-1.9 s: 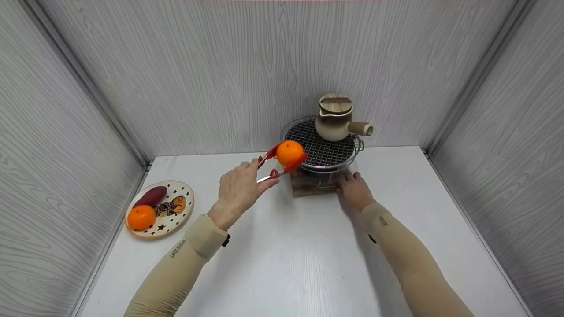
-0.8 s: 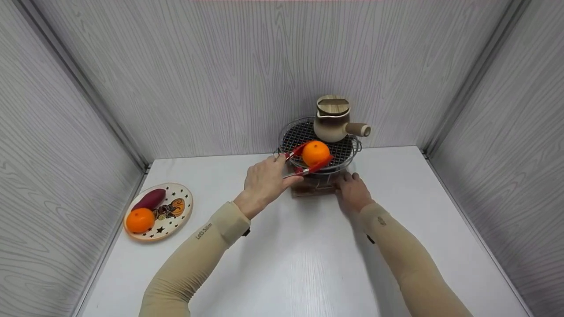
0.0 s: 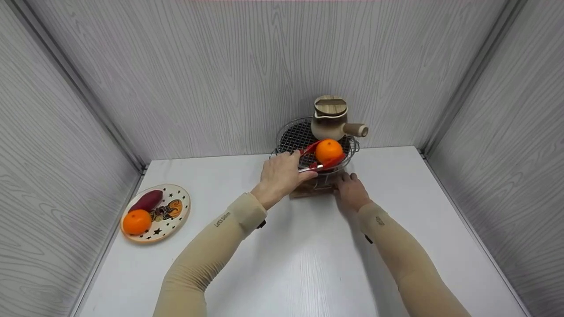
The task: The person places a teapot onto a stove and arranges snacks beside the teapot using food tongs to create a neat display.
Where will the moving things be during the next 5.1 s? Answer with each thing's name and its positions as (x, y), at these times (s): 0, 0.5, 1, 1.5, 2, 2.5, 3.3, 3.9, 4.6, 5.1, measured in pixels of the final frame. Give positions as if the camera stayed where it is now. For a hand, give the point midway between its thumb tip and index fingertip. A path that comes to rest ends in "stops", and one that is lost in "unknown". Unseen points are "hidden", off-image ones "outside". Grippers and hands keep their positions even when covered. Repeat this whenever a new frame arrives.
red-tipped metal tongs: (315, 168) (315, 165) (315, 166) (315, 167) (315, 166) (315, 164) (311, 160) (301, 161) (286, 167) (277, 175)
left hand: (304, 161) (305, 160) (305, 162) (305, 161) (303, 162) (303, 159) (299, 153) (289, 156) (276, 160) (268, 167)

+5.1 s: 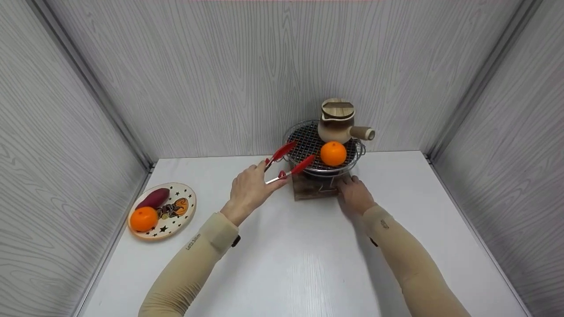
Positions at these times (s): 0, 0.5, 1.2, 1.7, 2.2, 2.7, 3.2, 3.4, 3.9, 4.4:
red-tipped metal tongs: (283, 176) (273, 183) (259, 196) (251, 202) (243, 203) (237, 209) (233, 212) (231, 213) (224, 215) (218, 218)
left hand: (274, 168) (264, 176) (250, 188) (240, 194) (232, 197) (225, 202) (222, 206) (218, 206) (213, 210) (206, 212)

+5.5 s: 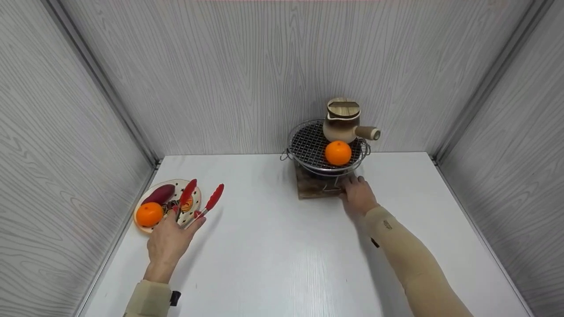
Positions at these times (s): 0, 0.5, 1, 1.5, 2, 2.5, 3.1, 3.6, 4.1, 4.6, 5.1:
red-tipped metal tongs: (200, 216) (191, 216) (180, 217) (170, 220) (160, 223) (156, 226) (155, 230) (154, 231) (154, 232) (150, 235) (149, 235)
left hand: (189, 214) (180, 218) (169, 219) (157, 220) (145, 219) (142, 226) (142, 231) (139, 231) (141, 233) (137, 229) (140, 235)

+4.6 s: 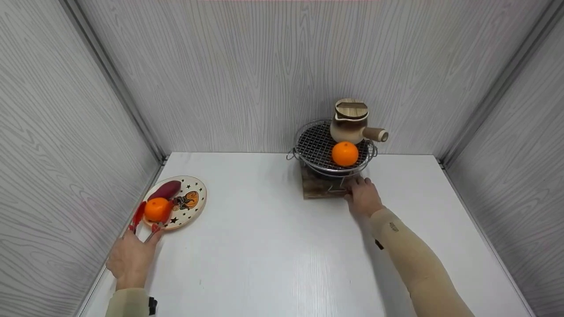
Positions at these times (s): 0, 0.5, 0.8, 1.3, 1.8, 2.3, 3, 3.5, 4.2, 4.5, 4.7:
red-tipped metal tongs: (156, 230) (155, 230) (156, 228) (162, 224) (165, 221) (168, 218) (174, 213) (179, 210) (192, 205) (195, 205) (198, 204)
orange mandarin: (158, 210) (158, 210) (159, 206) (166, 201) (170, 198) (174, 195) (179, 191) (186, 186) (200, 183) (203, 181) (206, 180)
left hand: (143, 224) (147, 230) (147, 227) (153, 226) (155, 223) (158, 220) (162, 214) (169, 209) (182, 205) (184, 203) (187, 202)

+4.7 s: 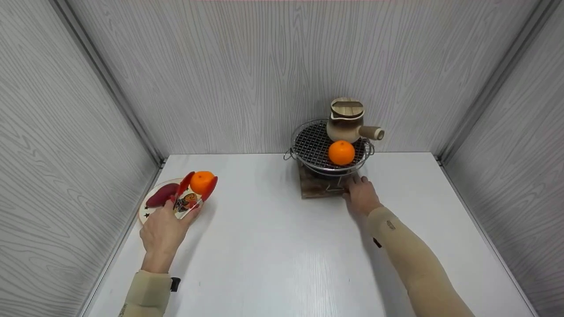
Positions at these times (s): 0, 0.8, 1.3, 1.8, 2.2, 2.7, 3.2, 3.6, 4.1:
red-tipped metal tongs: (196, 206) (210, 199) (217, 195) (224, 191) (233, 187) (239, 186) (243, 183) (246, 181) (251, 176)
orange mandarin: (203, 182) (219, 176) (226, 173) (235, 168) (245, 164) (254, 162) (260, 160) (263, 158) (268, 154)
left hand: (184, 204) (199, 197) (207, 196) (214, 192) (223, 185) (229, 180) (233, 177) (236, 174) (241, 169)

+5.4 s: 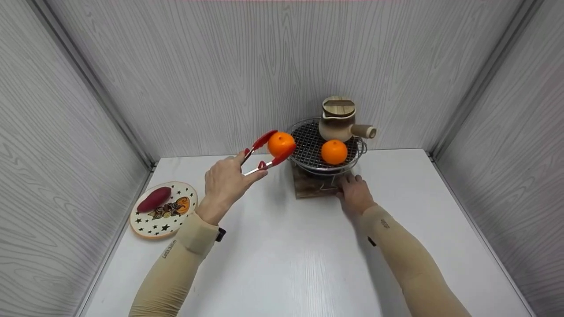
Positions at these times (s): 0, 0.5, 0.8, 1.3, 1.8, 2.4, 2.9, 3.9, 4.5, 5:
red-tipped metal tongs: (264, 167) (270, 165) (276, 164) (286, 165) (290, 166) (291, 167) (291, 166) (276, 170) (270, 170) (262, 173)
orange mandarin: (281, 144) (289, 145) (294, 146) (303, 147) stops
left hand: (254, 160) (263, 160) (268, 160) (278, 160) (282, 163) (282, 163) (282, 163) (267, 169) (260, 167) (253, 168)

